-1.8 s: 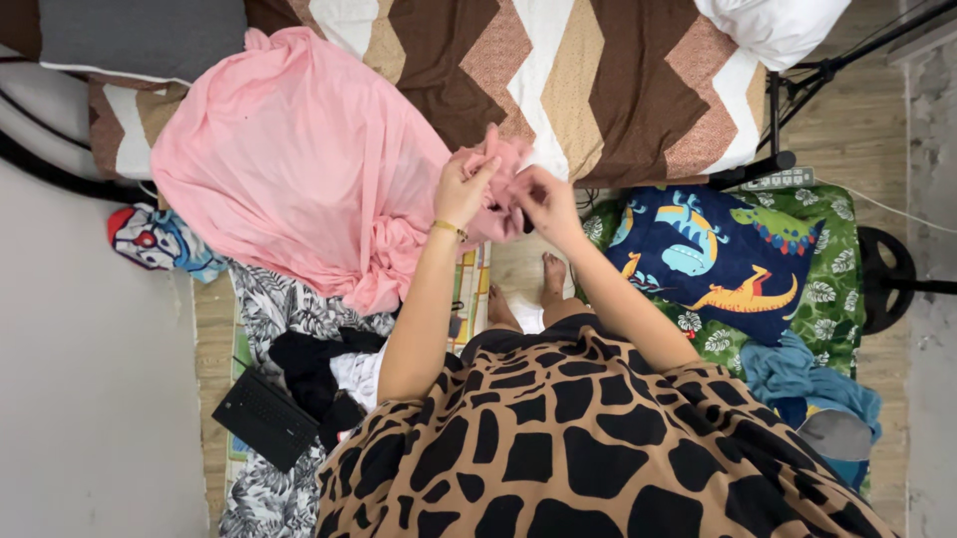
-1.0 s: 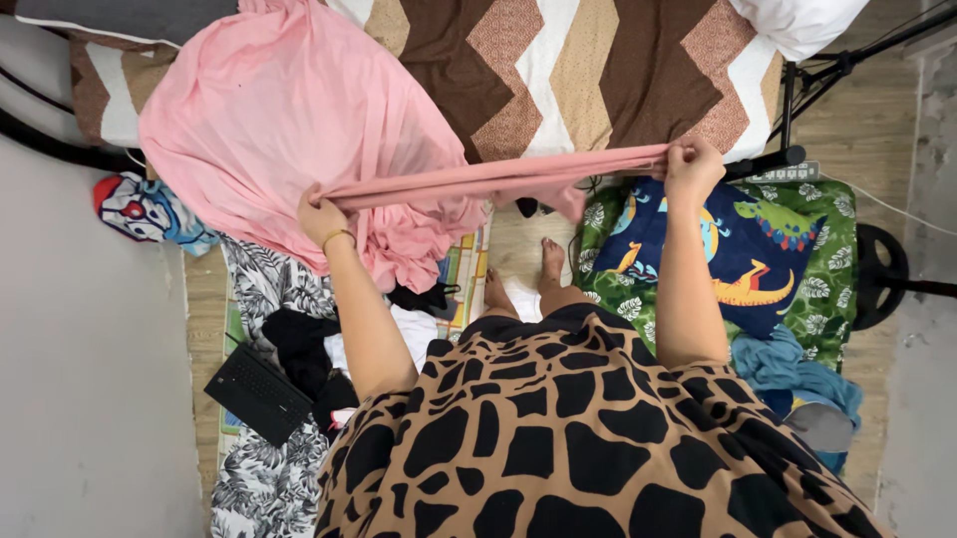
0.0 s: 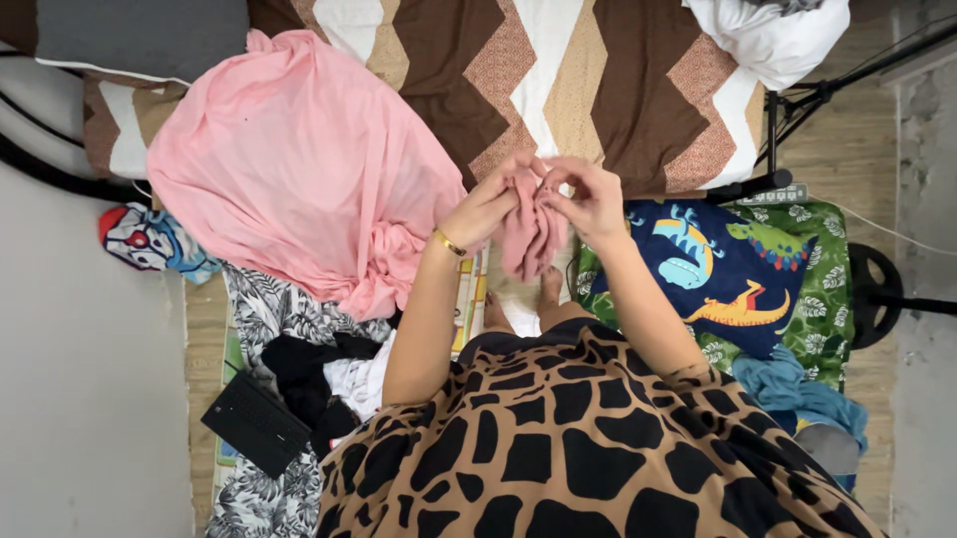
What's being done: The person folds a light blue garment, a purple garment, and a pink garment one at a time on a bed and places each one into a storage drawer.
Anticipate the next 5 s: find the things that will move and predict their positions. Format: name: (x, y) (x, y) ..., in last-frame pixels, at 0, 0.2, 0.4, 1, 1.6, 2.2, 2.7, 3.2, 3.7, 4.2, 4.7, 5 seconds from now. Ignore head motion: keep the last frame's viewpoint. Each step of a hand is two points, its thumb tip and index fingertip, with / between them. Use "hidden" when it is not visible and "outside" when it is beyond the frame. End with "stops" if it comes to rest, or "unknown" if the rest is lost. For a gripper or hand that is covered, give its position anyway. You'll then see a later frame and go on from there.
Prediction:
dusty pink top: (529, 227) (527, 241) (521, 240) (520, 206) (562, 172) (592, 54) (566, 42) (553, 104) (553, 118) (543, 92) (547, 96) (549, 87)
left hand: (527, 195)/(542, 171) (536, 201)/(548, 164) (525, 205)/(525, 166) (493, 204)/(487, 200) (494, 159)/(479, 156) (533, 26)/(524, 23) (519, 103)/(515, 83) (542, 120)/(536, 110) (568, 92)/(566, 77) (525, 85)/(516, 89) (534, 70)/(530, 66) (538, 72)/(530, 72)
right hand: (542, 195)/(546, 171) (544, 207)/(539, 176) (543, 215)/(544, 194) (553, 199)/(557, 186) (651, 148)/(662, 141) (675, 19)/(677, 14) (636, 86)/(632, 74) (599, 125)/(601, 124) (583, 110)/(584, 103) (560, 106)/(560, 90) (578, 84)/(585, 82) (574, 78)/(590, 60)

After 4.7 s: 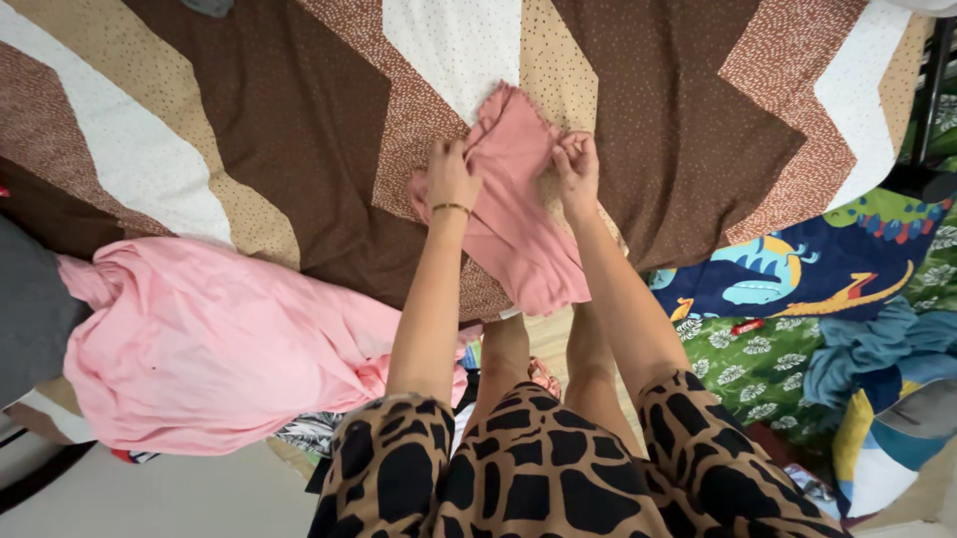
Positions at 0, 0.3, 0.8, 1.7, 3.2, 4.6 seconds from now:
dusty pink top: (511, 197) (510, 198) (541, 260) (738, 527) (591, 214) (586, 175)
left hand: (474, 157)/(466, 149) (483, 167)/(469, 165) (515, 220)/(509, 211) outside/(600, 536) (543, 300)/(546, 279) (536, 162)/(530, 157)
right hand: (555, 149)/(565, 144) (547, 167)/(567, 136) (525, 231)/(496, 193) outside (660, 277)/(642, 266) (573, 222)/(570, 198)

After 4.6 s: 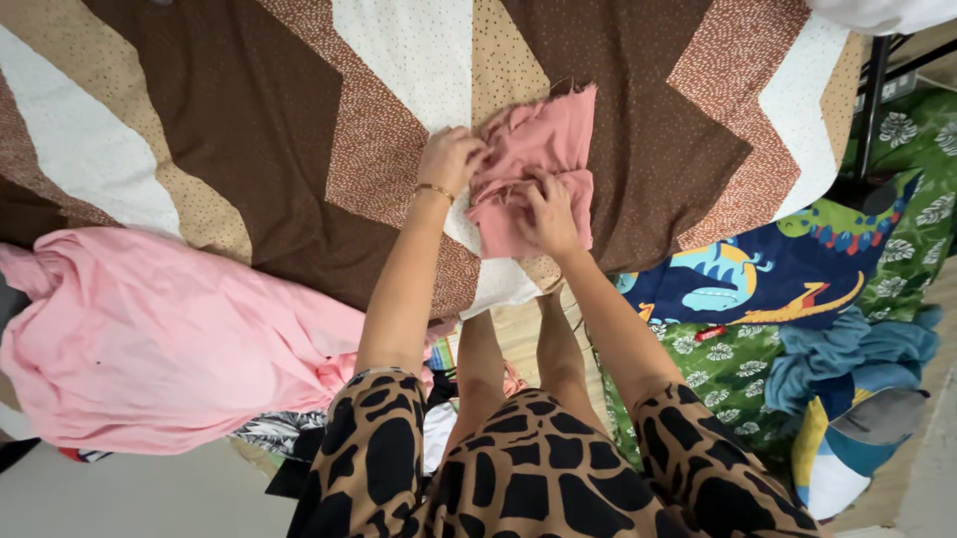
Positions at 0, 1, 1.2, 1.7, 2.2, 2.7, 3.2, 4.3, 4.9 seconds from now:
left hand: (486, 153)/(481, 148) (490, 187)/(484, 180) (470, 171)/(480, 133) (474, 130)/(480, 123) (519, 161)/(504, 152) (509, 179)/(501, 170) (466, 117)/(467, 94) (488, 193)/(474, 178) (494, 242)/(481, 254)
right hand: (520, 214)/(516, 190) (525, 216)/(520, 185) (524, 214)/(521, 185) (521, 218)/(520, 185) (517, 215)/(522, 182) (519, 218)/(520, 187) (519, 217)/(522, 183) (580, 171)/(592, 149) (527, 276)/(518, 222)

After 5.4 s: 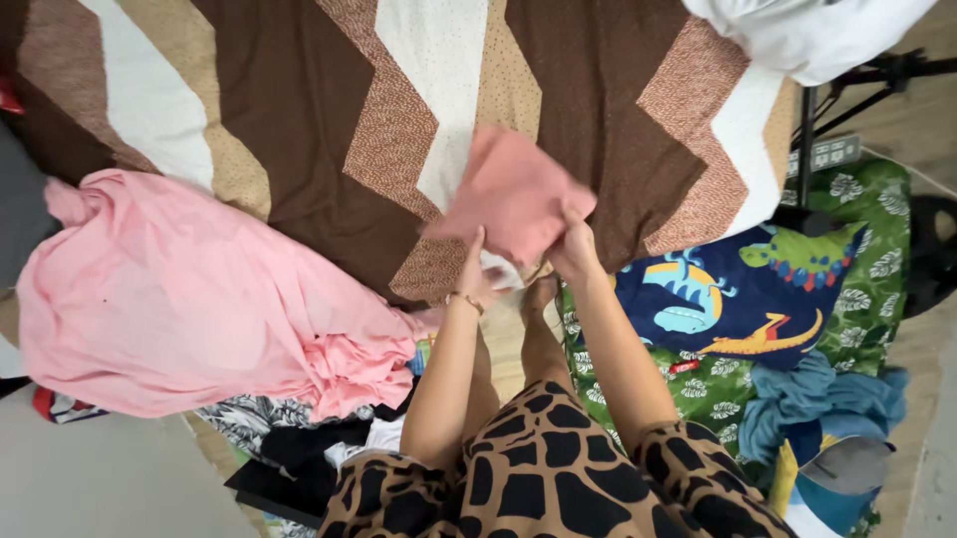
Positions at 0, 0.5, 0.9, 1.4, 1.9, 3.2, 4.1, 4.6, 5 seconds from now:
dusty pink top: (511, 194) (589, 281) (678, 392) outside outside outside outside outside outside
left hand: (479, 237)/(489, 246) (552, 280)/(564, 273) (632, 350)/(627, 324) outside/(702, 526) outside outside outside outside outside
right hand: (567, 202)/(547, 201) (590, 306)/(586, 290) (684, 445)/(671, 408) outside outside outside outside outside outside

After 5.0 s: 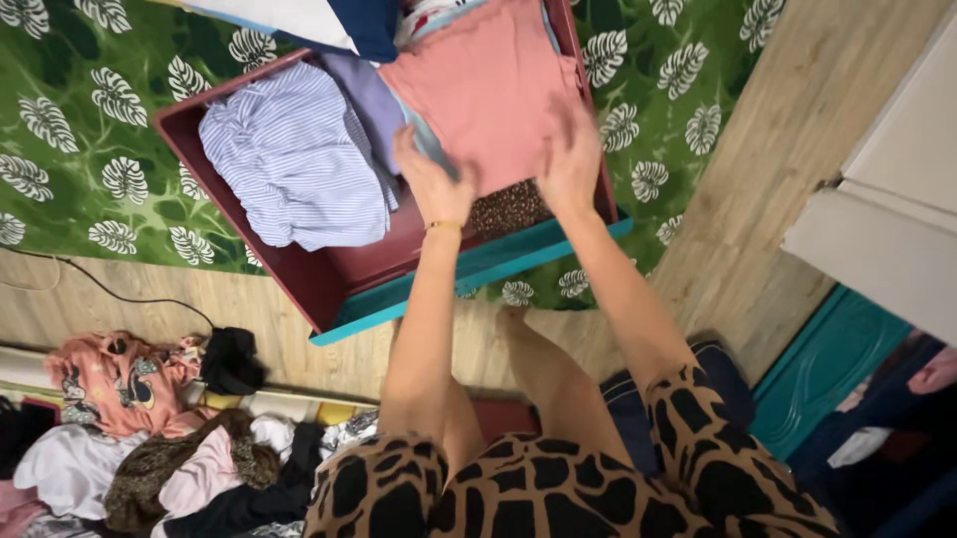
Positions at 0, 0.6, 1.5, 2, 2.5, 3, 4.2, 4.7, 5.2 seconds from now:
dusty pink top: (486, 93) (478, 79) (469, 111) (469, 111) (469, 111) hidden hidden hidden hidden
left hand: (466, 150)/(412, 126) (488, 172)/(433, 83) (459, 280)/(380, 226) outside outside outside outside outside outside
right hand: (550, 135)/(562, 100) (487, 145)/(476, 79) (499, 257)/(506, 205) outside outside outside outside outside (100, 518)/(102, 512)

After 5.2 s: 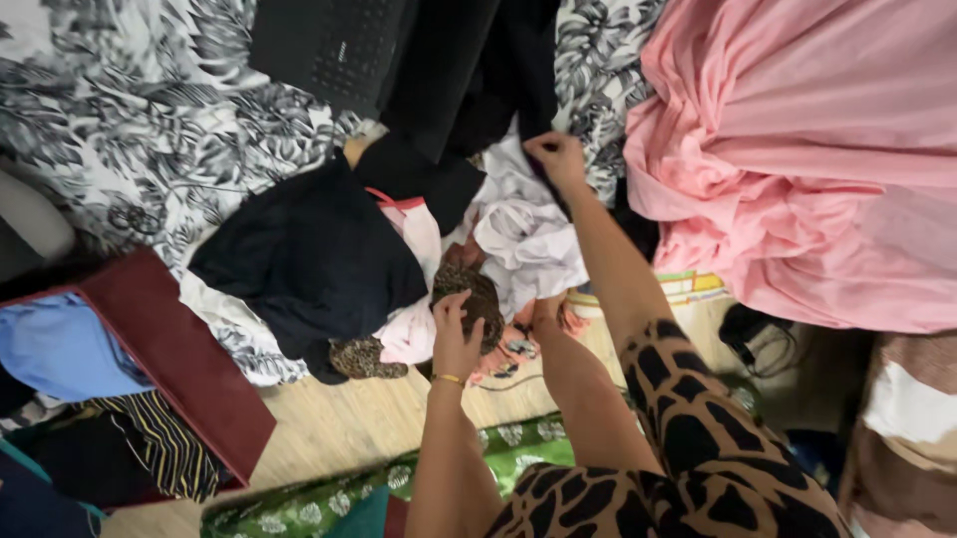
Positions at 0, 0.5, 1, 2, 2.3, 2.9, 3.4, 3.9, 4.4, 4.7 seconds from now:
small black garment: (526, 82) (514, 245) (460, 411) (468, 262) (458, 273) stops
pale pinkish-white garment: hidden (496, 60) (496, 60) (490, 91) (492, 154) outside outside outside outside outside
left hand: (481, 322)/(467, 292) (486, 353)/(458, 298) (436, 445)/(424, 415) (467, 291)/(449, 281) (470, 324)/(458, 304) outside outside outside outside outside
right hand: (526, 147)/(529, 140) (523, 317)/(524, 321) (501, 401)/(503, 402) (493, 118)/(496, 75) (513, 220)/(512, 210) outside outside outside outside outside

